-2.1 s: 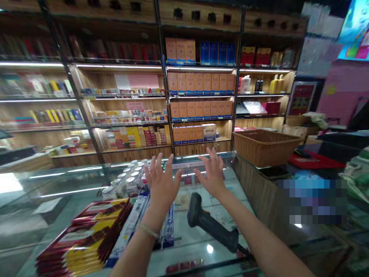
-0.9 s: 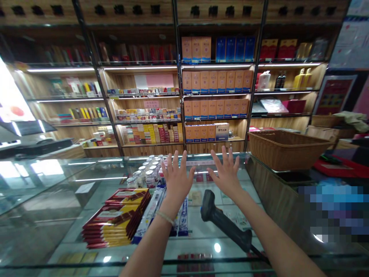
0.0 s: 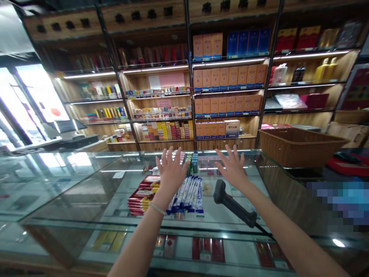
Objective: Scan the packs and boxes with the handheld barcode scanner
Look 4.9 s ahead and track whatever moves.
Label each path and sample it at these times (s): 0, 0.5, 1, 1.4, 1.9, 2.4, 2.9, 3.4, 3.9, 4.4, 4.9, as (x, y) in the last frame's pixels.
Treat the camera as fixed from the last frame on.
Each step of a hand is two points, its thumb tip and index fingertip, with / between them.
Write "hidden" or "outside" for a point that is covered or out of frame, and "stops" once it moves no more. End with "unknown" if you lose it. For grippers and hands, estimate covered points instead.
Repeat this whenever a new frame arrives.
red and yellow snack pack: (151, 181) (151, 181) (151, 181) (151, 181) (151, 181) (154, 183) (155, 180) (158, 174) (179, 165) (202, 158) (218, 156)
left hand: (186, 161)/(179, 149) (161, 169)/(155, 157) (152, 174)/(146, 163) (145, 181)/(140, 173) (148, 187)/(144, 184) (150, 188)/(146, 187) (149, 187)/(144, 186) (152, 180)/(146, 181) (172, 171)/(166, 171) (194, 164)/(188, 164) (208, 158)/(204, 160)
right hand: (217, 162)/(216, 151) (198, 169)/(198, 158) (186, 175)/(186, 164) (171, 183)/(175, 173) (163, 189)/(171, 178) (161, 190)/(170, 182) (165, 189)/(170, 177) (170, 181)/(173, 167) (191, 171)/(192, 158) (212, 165)/(214, 152) (227, 162)/(229, 151)

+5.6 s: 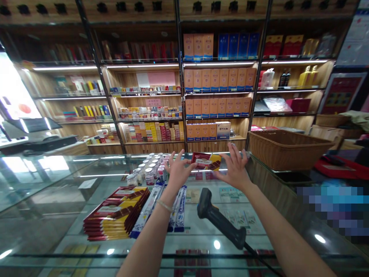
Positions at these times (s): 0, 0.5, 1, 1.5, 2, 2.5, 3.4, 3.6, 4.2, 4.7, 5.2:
red and yellow snack pack: (206, 162) (207, 163) (205, 168) (206, 175) (202, 172) (209, 178) (207, 168) (207, 169) (205, 170) (202, 169) (202, 169)
left hand: (195, 162)/(193, 166) (196, 166)/(189, 154) (202, 176)/(202, 159) (205, 176)/(204, 165) (203, 175)/(200, 160) (211, 181)/(209, 164) (205, 179)/(192, 153) (203, 180)/(199, 155) (199, 179)/(199, 162) stops
right hand: (215, 171)/(220, 156) (217, 171)/(222, 158) (212, 176)/(215, 161) (203, 181)/(204, 164) (218, 172)/(220, 153) (213, 177)/(211, 161) (216, 176)/(218, 162) (216, 176)/(217, 163) (215, 177)/(215, 163) (213, 175)/(210, 158) (203, 206)/(212, 184)

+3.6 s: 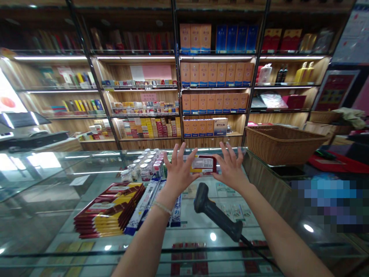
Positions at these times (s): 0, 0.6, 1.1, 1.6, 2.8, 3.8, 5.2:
red and yellow snack pack: (204, 164) (202, 165) (199, 164) (199, 164) (196, 163) (195, 163) (193, 162)
black handheld barcode scanner: (216, 212) (216, 212) (216, 212) (216, 212) (221, 189) (213, 188) (202, 195)
left hand: (200, 176)/(196, 150) (196, 175)/(195, 158) (195, 174)/(193, 157) (195, 173)/(193, 157) (193, 173)/(191, 157) (192, 172)/(190, 157) (190, 170)/(186, 156)
right hand: (213, 171)/(214, 158) (211, 172)/(211, 158) (209, 170)/(207, 153) (200, 201)/(208, 178) (217, 198)/(217, 189) (212, 200)/(214, 188) (202, 202)/(204, 191)

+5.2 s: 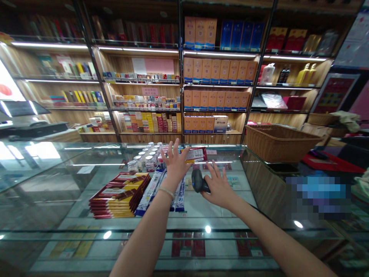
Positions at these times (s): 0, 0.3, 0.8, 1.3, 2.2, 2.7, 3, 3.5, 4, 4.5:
red and yellow snack pack: (195, 155) (195, 155) (196, 156) (202, 156) (204, 156) (206, 155) stops
black handheld barcode scanner: (204, 185) (204, 184) (209, 191) stops
left hand: (192, 163)/(189, 149) (191, 163)/(189, 150) (192, 164)/(190, 149) (196, 166)/(195, 149) (206, 163)/(202, 158) (206, 161)/(204, 159) (205, 161)/(204, 162) (197, 157)/(199, 160) (194, 155)/(194, 153) (198, 165)/(194, 148)
right hand: (203, 191)/(205, 182) (200, 192)/(204, 173) (208, 163)/(210, 145) (210, 163)/(211, 148) (207, 164)/(211, 151) (206, 165)/(207, 151) (205, 165)/(205, 152) (205, 165)/(209, 148) (211, 162)/(216, 149) (212, 162)/(217, 150)

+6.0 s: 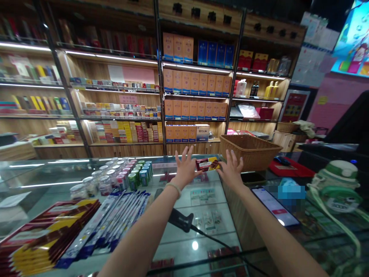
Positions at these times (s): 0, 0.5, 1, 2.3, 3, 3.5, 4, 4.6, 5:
red and yellow snack pack: (207, 164) (212, 165) (214, 169) (214, 168) (216, 171) stops
left hand: (202, 172)/(197, 163) (207, 172)/(203, 165) (211, 175)/(206, 169) (214, 172)/(209, 171) (216, 173)/(210, 166) (214, 172)/(209, 161) (204, 167)/(199, 157) (178, 169)/(176, 156) (157, 180)/(157, 166)
right hand: (218, 169)/(219, 165) (223, 169)/(223, 166) (225, 170)/(223, 170) (218, 172)/(222, 169) (218, 172)/(223, 166) (218, 171)/(220, 162) (215, 169)/(216, 159) (190, 171)/(192, 162) (175, 183)/(178, 172)

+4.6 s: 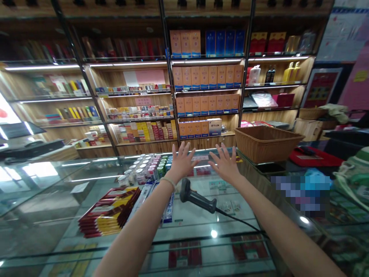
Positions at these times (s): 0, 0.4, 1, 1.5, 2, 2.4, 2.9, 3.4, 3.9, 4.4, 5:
red and yellow snack pack: (102, 209) (102, 209) (102, 209) (102, 209) (102, 209) (102, 209) (100, 220) (101, 217) (131, 192) (161, 176) (183, 161)
left hand: (198, 160)/(196, 149) (182, 170)/(181, 158) (142, 184)/(142, 171) (116, 197)/(118, 184) (99, 222)/(104, 197) (94, 238)/(106, 201) (94, 235)/(106, 207) (93, 230)/(102, 202) (130, 199)/(124, 181) (156, 184)/(151, 168) (177, 168)/(174, 156)
right hand: (209, 162)/(210, 153) (198, 172)/(199, 163) (166, 192)/(172, 178) (134, 209)/(145, 191) (112, 229)/(131, 200) (111, 233)/(132, 203) (114, 229)/(132, 206) (118, 223)/(132, 201) (153, 194)/(157, 177) (178, 179)/(180, 165) (198, 165)/(197, 152)

